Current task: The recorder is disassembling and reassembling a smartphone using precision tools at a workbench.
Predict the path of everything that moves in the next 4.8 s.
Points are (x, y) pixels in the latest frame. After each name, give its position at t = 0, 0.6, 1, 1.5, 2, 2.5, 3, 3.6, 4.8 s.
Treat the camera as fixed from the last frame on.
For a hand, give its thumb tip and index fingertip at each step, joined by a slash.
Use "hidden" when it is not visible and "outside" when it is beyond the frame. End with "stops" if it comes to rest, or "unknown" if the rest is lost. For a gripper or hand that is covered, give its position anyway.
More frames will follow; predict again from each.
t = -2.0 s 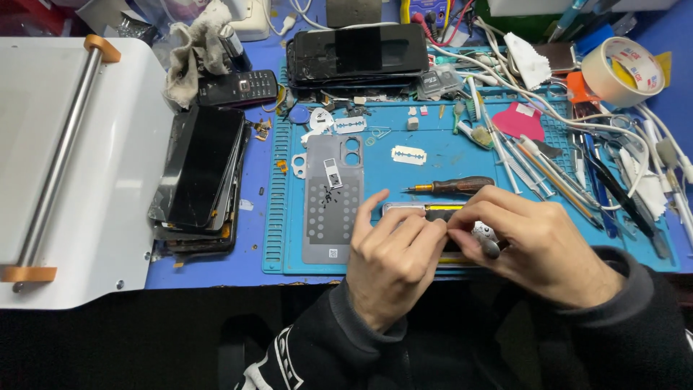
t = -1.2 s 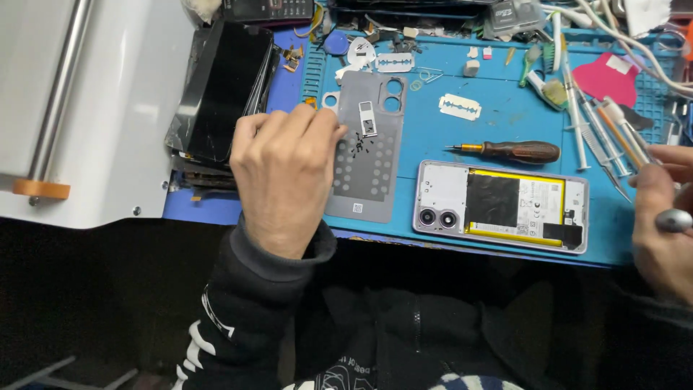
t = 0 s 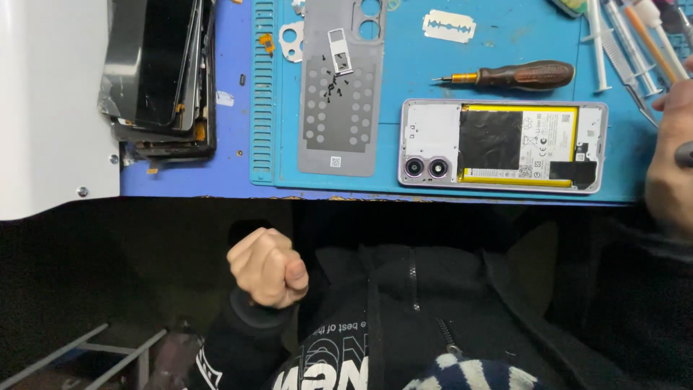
purple smartphone with back cover removed: (502, 145) (502, 145) (502, 145) (502, 145) (502, 145) (510, 137) (523, 223) (532, 207) (557, 196)
brown-handled screwdriver with gold collar: (511, 77) (511, 77) (511, 77) (511, 77) (511, 77) (511, 77) (485, 138) outside outside
dark precision screwdriver with silver cap: (685, 155) (686, 169) outside outside outside stops
left hand: (304, 245)/(291, 256) (329, 238)/(316, 235) (283, 213)/(288, 213) (329, 227)/(330, 199) (465, 186)/(478, 58) (475, 193)/(486, 54) (455, 222)/(508, 226) (484, 221)/(526, 202) (521, 203)/(505, 199)
right hand: (647, 123)/(656, 101) (650, 133)/(660, 113) (678, 110)/(674, 106) (690, 89)/outside outside (600, 71)/(586, 12) (516, 181)/(515, 104) outside (654, 192)/(677, 127)

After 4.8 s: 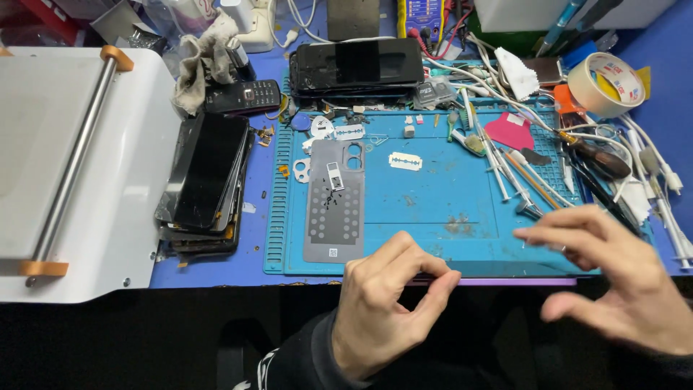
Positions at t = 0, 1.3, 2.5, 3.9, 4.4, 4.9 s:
purple smartphone with back cover removed: (487, 275) (461, 257) (464, 232) (459, 234) stops
thin metal pry knife: hidden (584, 206) (642, 219) (604, 244) (601, 242) (609, 237)
left hand: (453, 276)/(442, 274) (435, 300)/(464, 217) (418, 220)/(413, 216) (419, 228)/(407, 223) stops
right hand: (547, 267)/(541, 224) (493, 265)/(539, 196) outside/(669, 222) (586, 233)/(601, 227) (587, 238)/(602, 227) (571, 233)/(582, 214)

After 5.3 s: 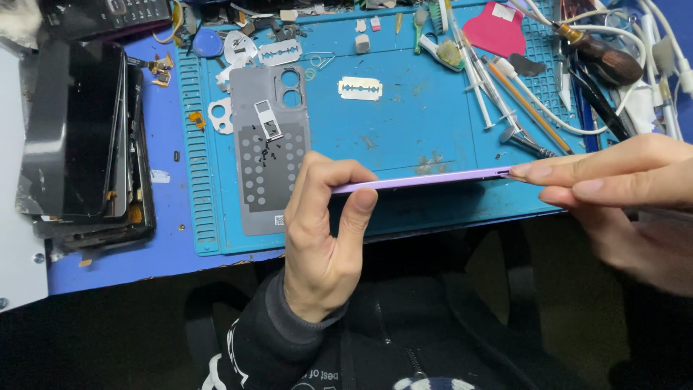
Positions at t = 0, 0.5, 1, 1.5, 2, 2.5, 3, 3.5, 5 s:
thin metal pry knife: (606, 200) (603, 193) (603, 202) (611, 191) (617, 179) (603, 215) (613, 172) (609, 224) (593, 253)
right hand: (557, 184)/(578, 172) (559, 187)/(558, 177) (552, 184)/(554, 154) (564, 184)/(591, 168) (554, 170)/(573, 161) (546, 198)/(539, 188) (549, 170)/(553, 182) (563, 190)/(543, 173) (554, 209)/(529, 189)

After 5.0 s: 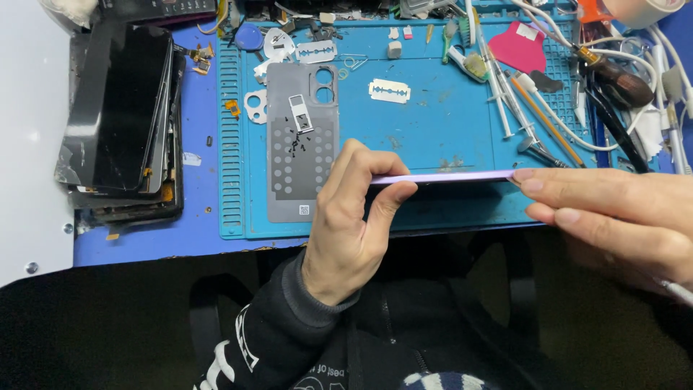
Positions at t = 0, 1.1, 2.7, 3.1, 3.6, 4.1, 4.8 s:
purple smartphone with back cover removed: (444, 179) (461, 198) (462, 202) (469, 204) stops
brown-handled screwdriver with gold collar: (615, 75) (615, 75) (615, 75) (615, 75) (615, 75) (625, 60) (664, 78)
dark precision screwdriver with silver cap: (553, 151) (553, 151) (553, 151) (604, 153) (617, 106) (582, 110) (582, 110)
thin metal pry knife: (612, 255) (595, 125) (612, 81) stops
left hand: (411, 183)/(397, 172) (433, 212)/(403, 193) (439, 221)/(410, 206) stops
right hand: (572, 214)/(550, 192) (595, 154)/(604, 128) unknown

